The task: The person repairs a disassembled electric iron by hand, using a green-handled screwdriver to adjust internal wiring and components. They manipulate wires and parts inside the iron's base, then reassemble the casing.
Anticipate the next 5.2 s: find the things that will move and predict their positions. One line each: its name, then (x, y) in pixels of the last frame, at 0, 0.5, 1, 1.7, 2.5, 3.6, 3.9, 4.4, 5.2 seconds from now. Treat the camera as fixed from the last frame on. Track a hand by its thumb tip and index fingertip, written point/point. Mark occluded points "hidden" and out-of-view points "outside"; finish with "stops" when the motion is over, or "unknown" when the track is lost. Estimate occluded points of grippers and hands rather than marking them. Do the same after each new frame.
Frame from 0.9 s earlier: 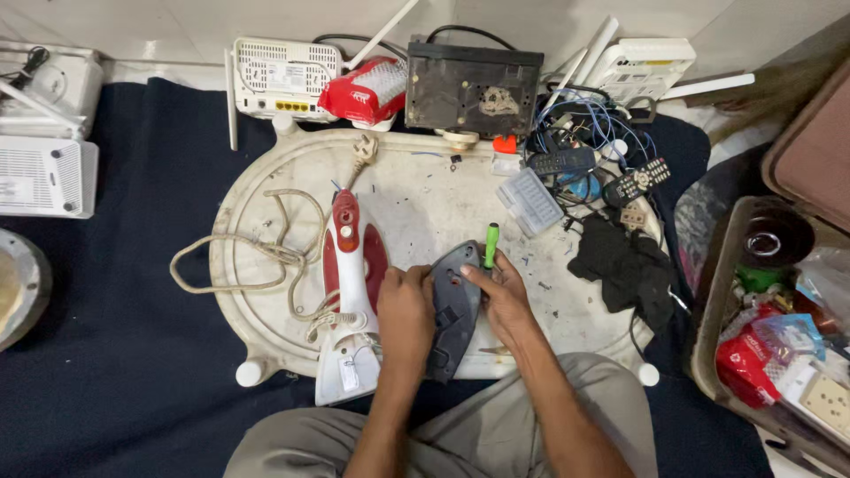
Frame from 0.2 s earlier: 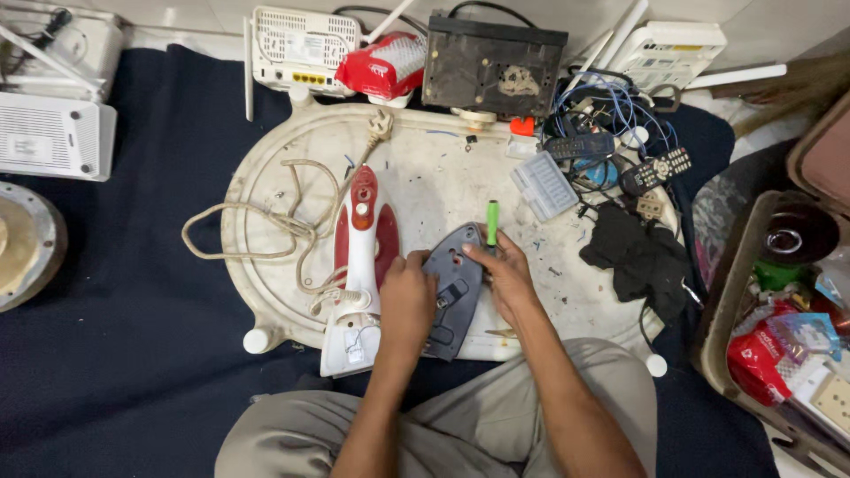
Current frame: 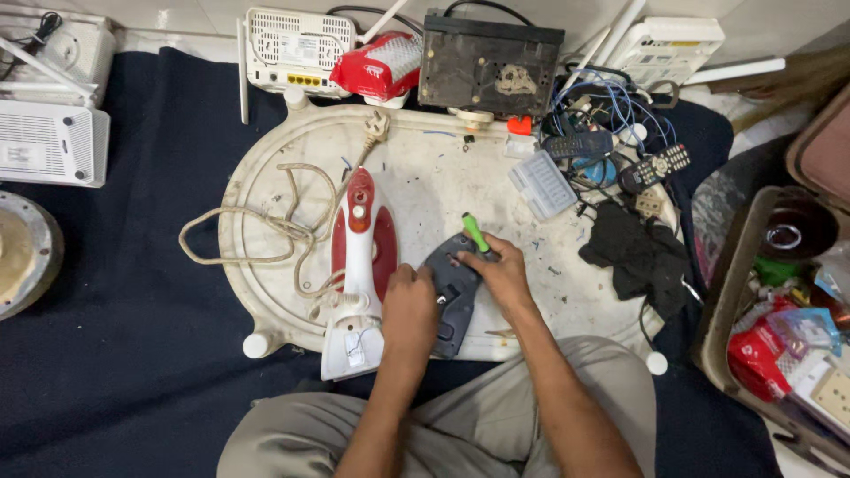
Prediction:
green-handled screwdriver: (479, 240) (478, 247) (486, 259) (475, 258) (475, 252) (495, 258) (491, 253) (492, 256) (486, 251)
dark grey iron base plate: (452, 293) (448, 282) (436, 271) (427, 272) stops
left hand: (425, 285)/(423, 270) (442, 271)/(440, 264) (458, 268)/(453, 261) (467, 276)/(459, 274) (468, 279)/(462, 274) (479, 282)/(475, 277) (481, 278)/(474, 273) (479, 282)/(471, 278) (479, 282)/(478, 269)
right hand: (458, 255)/(458, 237) (471, 254)/(466, 262) (483, 266)/(476, 270) (475, 270)/(479, 261) (474, 267)/(471, 264) (489, 270)/(491, 264) (488, 268)/(489, 264) (488, 268)/(489, 263) (486, 264)/(482, 258)

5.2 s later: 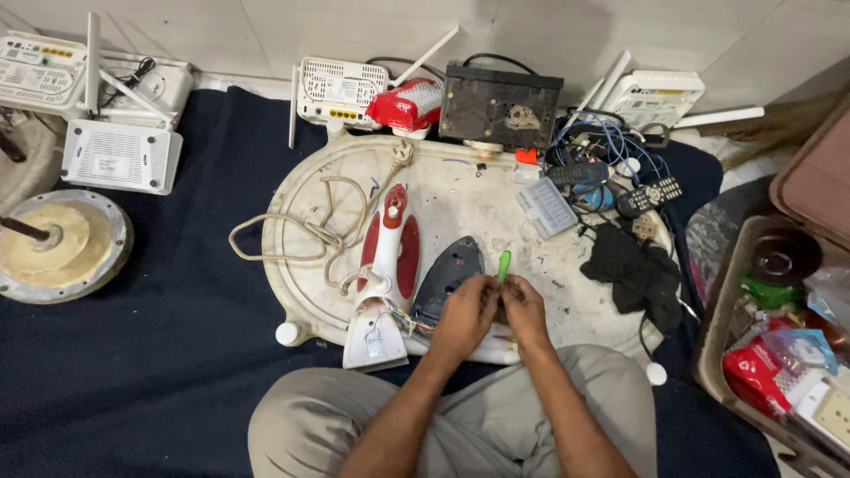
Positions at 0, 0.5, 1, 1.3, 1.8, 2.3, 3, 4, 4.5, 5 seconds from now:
green-handled screwdriver: (502, 274) (512, 262) (522, 272) (510, 279) (506, 284) (510, 286) (501, 285) (506, 288) (528, 280) (529, 273)
left hand: (494, 295)/(493, 283) (480, 291)/(472, 284) (484, 292)/(483, 285) (499, 284)/(501, 275) (494, 292)/(491, 284) (496, 299)/(490, 295) (490, 305)/(489, 299) (498, 306)/(492, 303) (501, 293)/(490, 289) (505, 276)/(501, 269)
right hand: (502, 285)/(498, 280) (504, 273)/(506, 272) (507, 272)/(500, 278) (500, 282)/(490, 281) (501, 287)/(495, 287) (502, 290)/(515, 284) (504, 296)/(513, 280) (504, 300)/(509, 290) (523, 283)/(518, 281) (528, 273)/(520, 277)

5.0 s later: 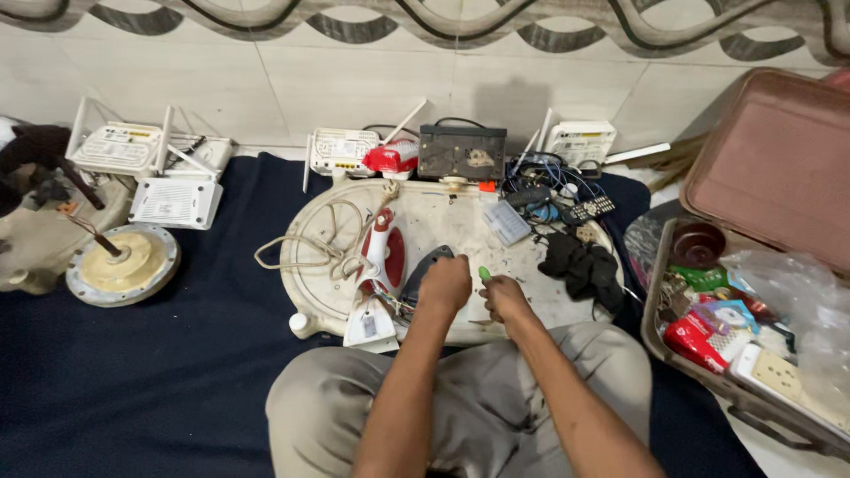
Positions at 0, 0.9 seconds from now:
green-handled screwdriver: (486, 279) (484, 298)
left hand: (462, 274)/(460, 272) (469, 303)/(467, 297)
right hand: (484, 278)/(480, 284) (483, 306)/(484, 301)

